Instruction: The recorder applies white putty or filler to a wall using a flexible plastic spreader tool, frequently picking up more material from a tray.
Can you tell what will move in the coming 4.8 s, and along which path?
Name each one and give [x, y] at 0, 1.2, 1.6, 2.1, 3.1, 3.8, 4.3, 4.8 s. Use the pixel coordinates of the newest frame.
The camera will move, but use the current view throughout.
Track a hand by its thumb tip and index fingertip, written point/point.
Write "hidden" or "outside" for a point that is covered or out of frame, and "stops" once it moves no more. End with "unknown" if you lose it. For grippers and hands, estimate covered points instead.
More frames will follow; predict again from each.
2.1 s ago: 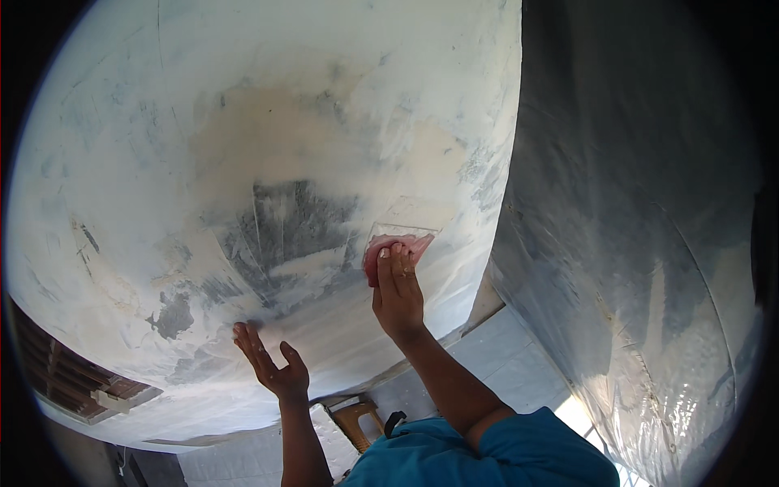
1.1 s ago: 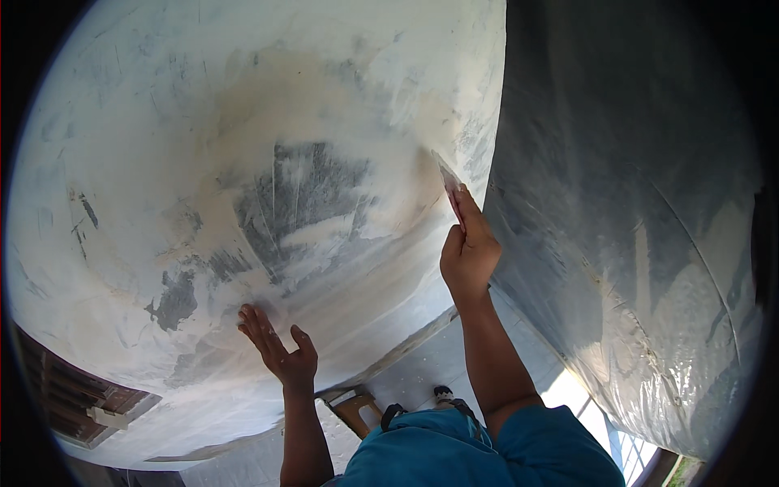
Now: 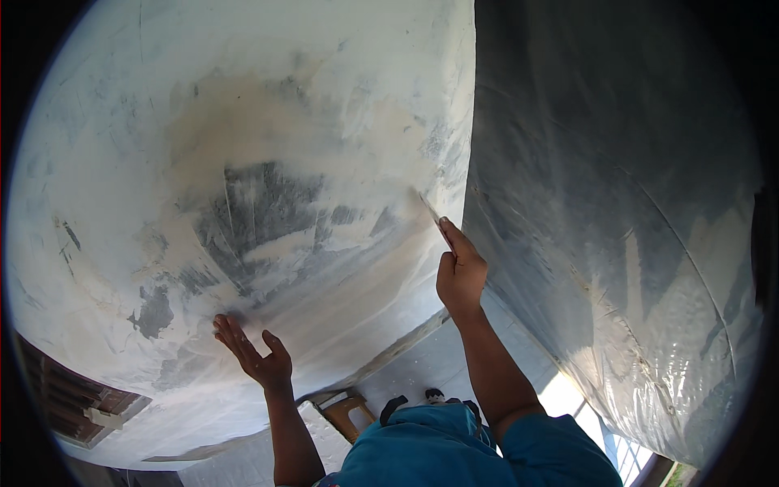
red plastic putty spreader: [437, 219] [443, 179] [361, 239] [401, 187] [434, 207] [401, 194] [391, 231] [333, 313]
right hand: [452, 253]/[443, 222] [455, 223]/[445, 185] [352, 269]/[350, 240] [406, 237]/[405, 200] [441, 246]/[429, 214] [411, 240]/[407, 203] [406, 274]/[395, 237] [342, 326]/[335, 304]

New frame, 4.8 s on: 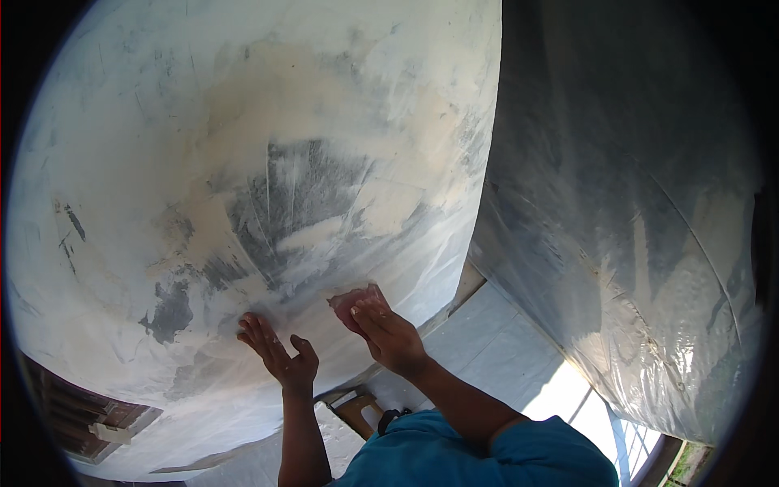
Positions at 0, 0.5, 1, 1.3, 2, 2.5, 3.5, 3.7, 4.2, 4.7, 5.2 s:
red plastic putty spreader: [358, 306] [368, 255] [384, 240] [435, 215] [438, 190] [412, 265] [360, 321] [416, 286] [389, 137] [321, 146] [285, 223]
left hand: [287, 335]/[259, 316] [292, 335]/[263, 313] [294, 334]/[265, 311] [291, 335]/[261, 313] [291, 333]/[262, 312] [288, 338]/[261, 313] [290, 337]/[264, 314] [288, 336]/[263, 313] [273, 337]/[244, 318] [274, 347]/[249, 321] [273, 347]/[252, 318]
right hand: [368, 319]/[361, 296] [372, 291]/[366, 261] [388, 274]/[380, 248] [446, 254]/[438, 222] [446, 236]/[441, 201] [430, 291]/[420, 261] [384, 327]/[369, 307] [435, 297]/[421, 277] [414, 183]/[402, 140] [349, 209]/[323, 156] [320, 260]/[285, 226]

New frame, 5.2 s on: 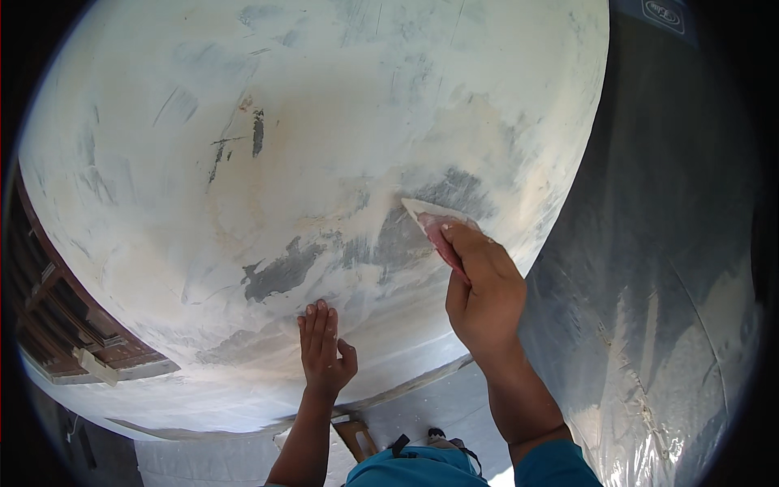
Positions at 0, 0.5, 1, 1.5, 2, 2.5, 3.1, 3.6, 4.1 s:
red plastic putty spreader: [439, 229] [408, 281] [384, 279] [354, 252] [360, 189] [361, 275] [445, 323] [523, 299] [445, 375]
left hand: [336, 341]/[331, 308] [334, 344]/[335, 310] [330, 348]/[333, 316] [317, 356]/[311, 321] [314, 354]/[305, 318] [315, 355]/[306, 321] [312, 354]/[302, 319] [351, 342]/[345, 310] [343, 453]/[338, 437]
right hand: [453, 266]/[445, 231] [421, 302]/[407, 279] [393, 299]/[377, 275] [352, 282]/[339, 252] [387, 221]/[359, 192] [353, 306]/[345, 281] [465, 335]/[457, 317] [530, 306]/[527, 291] [458, 371]/[438, 359]

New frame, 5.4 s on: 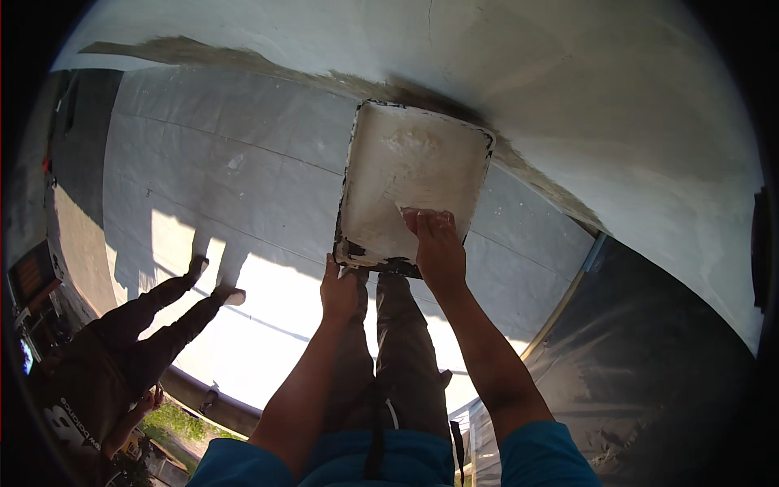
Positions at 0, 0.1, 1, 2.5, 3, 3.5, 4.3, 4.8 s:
red plastic putty spreader: [425, 220] [436, 202] [400, 217] [429, 204] [437, 198] [448, 203] [465, 224] [472, 211]
right hand: [421, 236]/[421, 212] [425, 226]/[427, 202] [408, 241]/[408, 216] [435, 217]/[431, 207] [447, 210]/[452, 204] [452, 218]/[454, 203] [459, 219]/[466, 218] [455, 218]/[465, 209]

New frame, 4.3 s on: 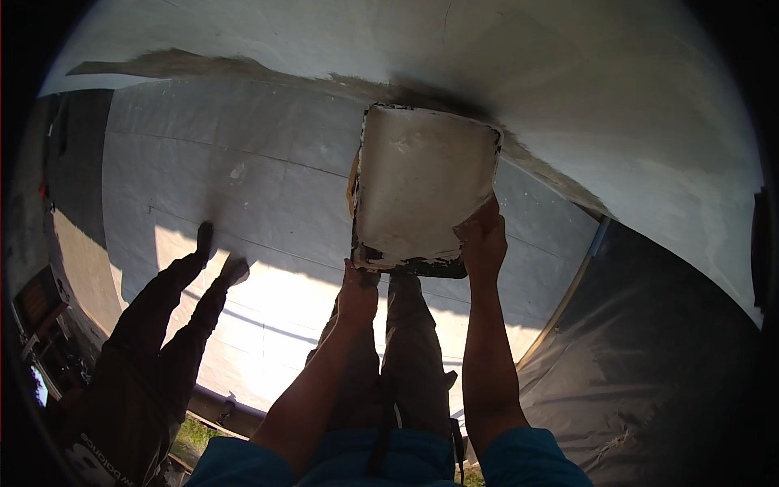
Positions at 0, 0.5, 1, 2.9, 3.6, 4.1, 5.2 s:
red plastic putty spreader: [476, 222] [482, 208] [459, 204] [454, 194] [417, 213] [419, 228] [431, 223]
left hand: [370, 289]/[346, 260] [370, 289]/[346, 260] [372, 285]/[349, 261] [378, 266]/[348, 241] stops
right hand: [470, 217]/[476, 215] [466, 216]/[475, 206] [450, 217]/[456, 212] [452, 219]/[446, 206] [423, 227]/[420, 212] [422, 236]/[420, 231] [441, 236]/[441, 228]

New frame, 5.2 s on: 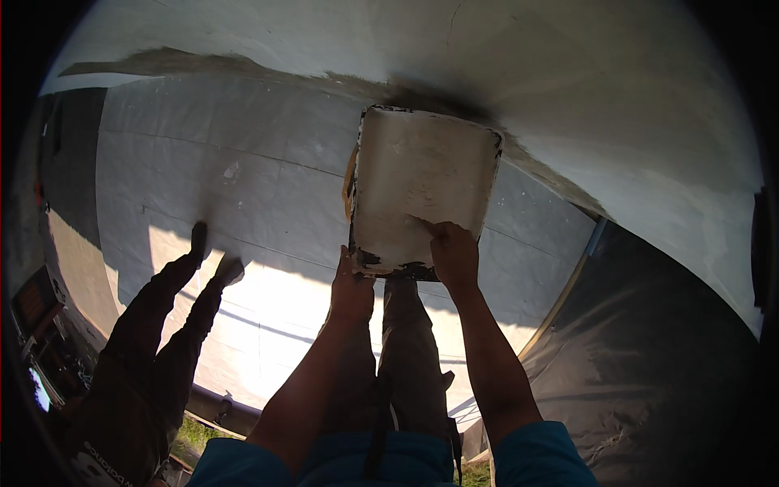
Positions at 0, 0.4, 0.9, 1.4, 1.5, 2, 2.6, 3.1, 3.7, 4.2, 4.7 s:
red plastic putty spreader: [427, 226] [452, 236] [428, 243] [440, 210] [426, 223] [455, 227] [445, 229] [443, 202] [457, 206] stops
right hand: [438, 239]/[437, 232] [457, 242]/[452, 230] [409, 257]/[412, 239] [432, 219]/[432, 205] [415, 231]/[415, 220] [452, 233]/[455, 228] [446, 236]/[447, 223] [443, 220]/[447, 214] [457, 216]/[462, 213] stops

